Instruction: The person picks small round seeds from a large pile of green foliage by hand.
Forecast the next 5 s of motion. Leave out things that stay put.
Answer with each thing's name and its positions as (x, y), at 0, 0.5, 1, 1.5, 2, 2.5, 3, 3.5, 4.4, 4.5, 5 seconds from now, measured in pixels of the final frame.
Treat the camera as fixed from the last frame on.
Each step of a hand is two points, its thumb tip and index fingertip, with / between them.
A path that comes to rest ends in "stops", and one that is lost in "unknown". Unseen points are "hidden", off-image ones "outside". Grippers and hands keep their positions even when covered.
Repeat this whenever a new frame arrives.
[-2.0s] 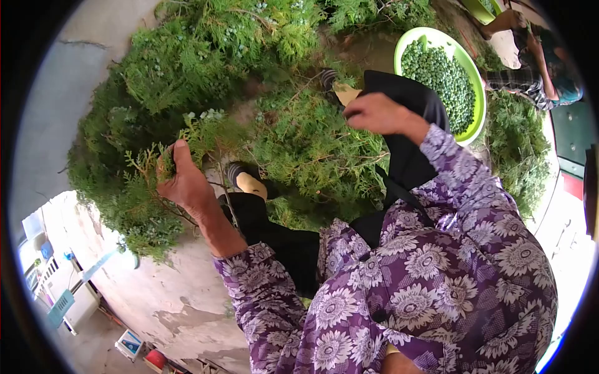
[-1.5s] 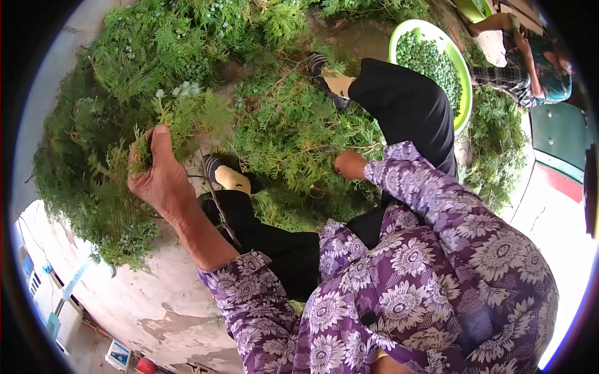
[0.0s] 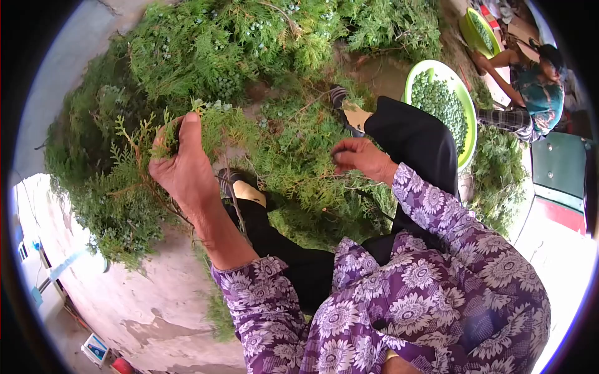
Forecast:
leafy cypress branch: (192, 145) (188, 156) (201, 131) (224, 89) (209, 98) (227, 96) (244, 89) (226, 100) (253, 99) (249, 98) (254, 95)
left hand: (190, 117)/(190, 118) (181, 124)/(182, 128) (167, 117)/(178, 133) (149, 110)/(150, 93) (223, 87)/(206, 83) (212, 93)/(204, 91) (235, 85)/(223, 79) (221, 99)/(209, 96) (257, 94)/(241, 86) (253, 97)/(238, 91) (269, 96)/(256, 87)
right hand: (338, 162)/(333, 158) (464, 100)/(471, 88) (272, 149)/(261, 150) (249, 111)/(240, 107) (254, 149)/(241, 127) (284, 49)/(276, 43) (287, 60)/(281, 59) (303, 44)/(296, 45) (270, 54)/(268, 51) (298, 26)/(293, 28) (289, 28)/(283, 37)

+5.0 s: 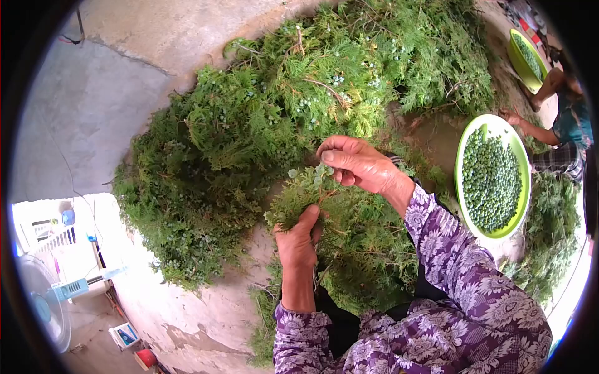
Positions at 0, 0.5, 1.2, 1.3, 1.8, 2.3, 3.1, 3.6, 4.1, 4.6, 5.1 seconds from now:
leafy cypress branch: (304, 204) (303, 201) (305, 201) (305, 202) (296, 203) (304, 199) (313, 203) (315, 212) (308, 216) (308, 227) (307, 233)
handful of round green seeds: hidden hidden hidden hidden (336, 155) (333, 169) hidden hidden (331, 184) (332, 189) (350, 167)
left hand: (314, 206)/(306, 197) (305, 198)/(298, 192) (311, 201)/(301, 196) (313, 202)/(302, 197) (301, 201)/(292, 199) (312, 196)/(299, 189) (323, 207)/(317, 200) (327, 217)/(323, 211) (321, 217)/(316, 211) (326, 228)/(319, 222) (313, 232)/(302, 231)
right hand: (326, 156)/(324, 157) (325, 173)/(320, 170) (319, 162)/(320, 161) (319, 163)/(318, 167) (334, 144)/(333, 146) (318, 177)/(319, 169) (325, 162)/(323, 172) (324, 179)/(309, 186) (322, 199)/(315, 196) (331, 208)/(321, 198) (345, 172)/(336, 165)

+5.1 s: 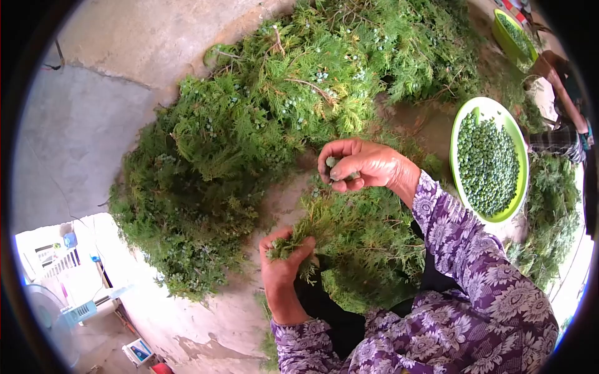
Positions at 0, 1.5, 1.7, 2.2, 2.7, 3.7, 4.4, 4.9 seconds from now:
leafy cypress branch: (301, 239) (288, 211) (284, 213) (287, 211) (280, 220) (278, 223) (250, 231) (213, 273)
handful of round green seeds: (339, 168) hidden hidden (324, 196) (325, 210) (316, 201) (364, 142) hidden
left hand: (308, 237)/(296, 237) (289, 220)/(288, 211) (287, 222)/(285, 215) (294, 219)/(288, 214) (295, 225)/(286, 217) (295, 231)/(291, 221) (265, 233)/(253, 223) (223, 264)/(197, 266)
right hand: (333, 175)/(324, 168) (310, 227)/(319, 225) (310, 224)/(323, 229) (309, 211)/(309, 204) (303, 207)/(304, 205) (307, 217)/(307, 212) (357, 137)/(353, 129) (497, 167)/(510, 146)

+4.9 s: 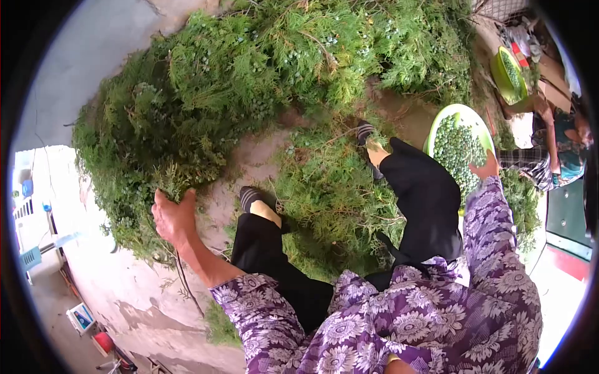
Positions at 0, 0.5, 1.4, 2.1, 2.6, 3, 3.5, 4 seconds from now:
leafy cypress branch: (176, 201) (165, 220) hidden hidden hidden hidden hidden hidden
forked cypress branch: hidden hidden (326, 127) (314, 116) (232, 124) (214, 128) (202, 138) (198, 139)
left hand: (191, 191)/(158, 190) (187, 213)/(149, 215) (207, 194)/(173, 175) (242, 169)/(217, 148) (264, 145)/(247, 133) (220, 141)/(209, 147) (183, 139)/(187, 141) (171, 143)/(182, 139)
right hand: (471, 161)/(486, 147) (443, 109)/(440, 109) (351, 126)/(353, 132) (324, 108)/(328, 114) (244, 131)/(253, 129) (329, 129)/(329, 128) (351, 148)/(354, 142) (345, 151)/(347, 150)

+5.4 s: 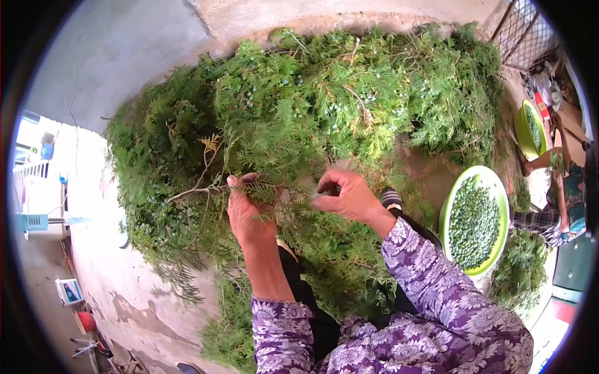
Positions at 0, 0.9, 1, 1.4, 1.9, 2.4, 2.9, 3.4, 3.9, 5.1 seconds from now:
forked cypress branch: (253, 178) (287, 170) (269, 172) (268, 182) (260, 184) (269, 178) (246, 158) (286, 180) (334, 166) (283, 159)
handful of round green seeds: (328, 192) (367, 191) (372, 190) hidden hidden hidden (373, 166) hidden hidden (403, 149)
left hand: (228, 178)/(250, 177) (246, 177)/(259, 179) (232, 182)/(246, 183) (226, 184)/(239, 181) (217, 188)/(229, 186) (224, 187)/(236, 188) (215, 181)/(234, 184) (311, 190)/(305, 205) (324, 178)/(291, 161) (271, 170)/(272, 160)
right hand: (314, 200)/(321, 193) (355, 195)/(353, 198) (367, 185)/(364, 189) (338, 209)/(332, 213) (329, 229)/(329, 227) (350, 196)/(345, 195) (382, 155)/(379, 154) (359, 180)/(353, 155) (348, 186)/(343, 173) (404, 136)/(398, 139)

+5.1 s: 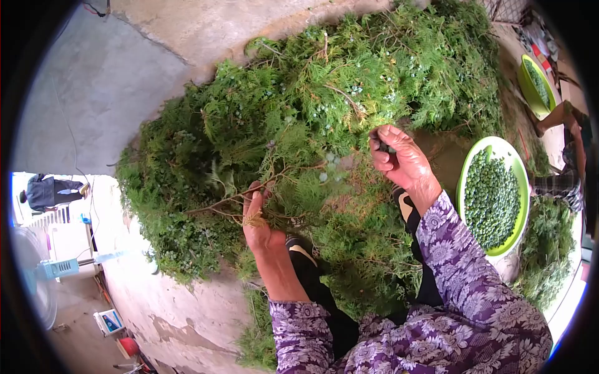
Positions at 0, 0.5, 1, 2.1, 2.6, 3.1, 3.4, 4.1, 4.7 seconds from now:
forked cypress branch: (267, 180) (273, 177) (279, 175) (246, 185) (255, 191) (259, 184) (241, 186) (272, 175) (267, 181)
handful of round green seeds: (383, 146) (352, 187) hidden (390, 134) (383, 168) (372, 210) (364, 236) (356, 192) (349, 178)
left hand: (256, 193)/(257, 183) (267, 192)/(265, 176) (258, 195)/(261, 181) (250, 199)/(257, 185) (246, 207)/(247, 195) (251, 207)/(252, 195) (227, 210)/(234, 201) (247, 193)/(251, 186) (237, 197)/(246, 192)
right hand: (381, 132)/(376, 136) (338, 203)/(338, 190) (348, 168)/(343, 170) (393, 129)/(387, 126) (321, 228)/(322, 227) (326, 243)/(340, 256) (345, 232)/(354, 249) (341, 174)/(330, 172) (338, 183)/(336, 182)

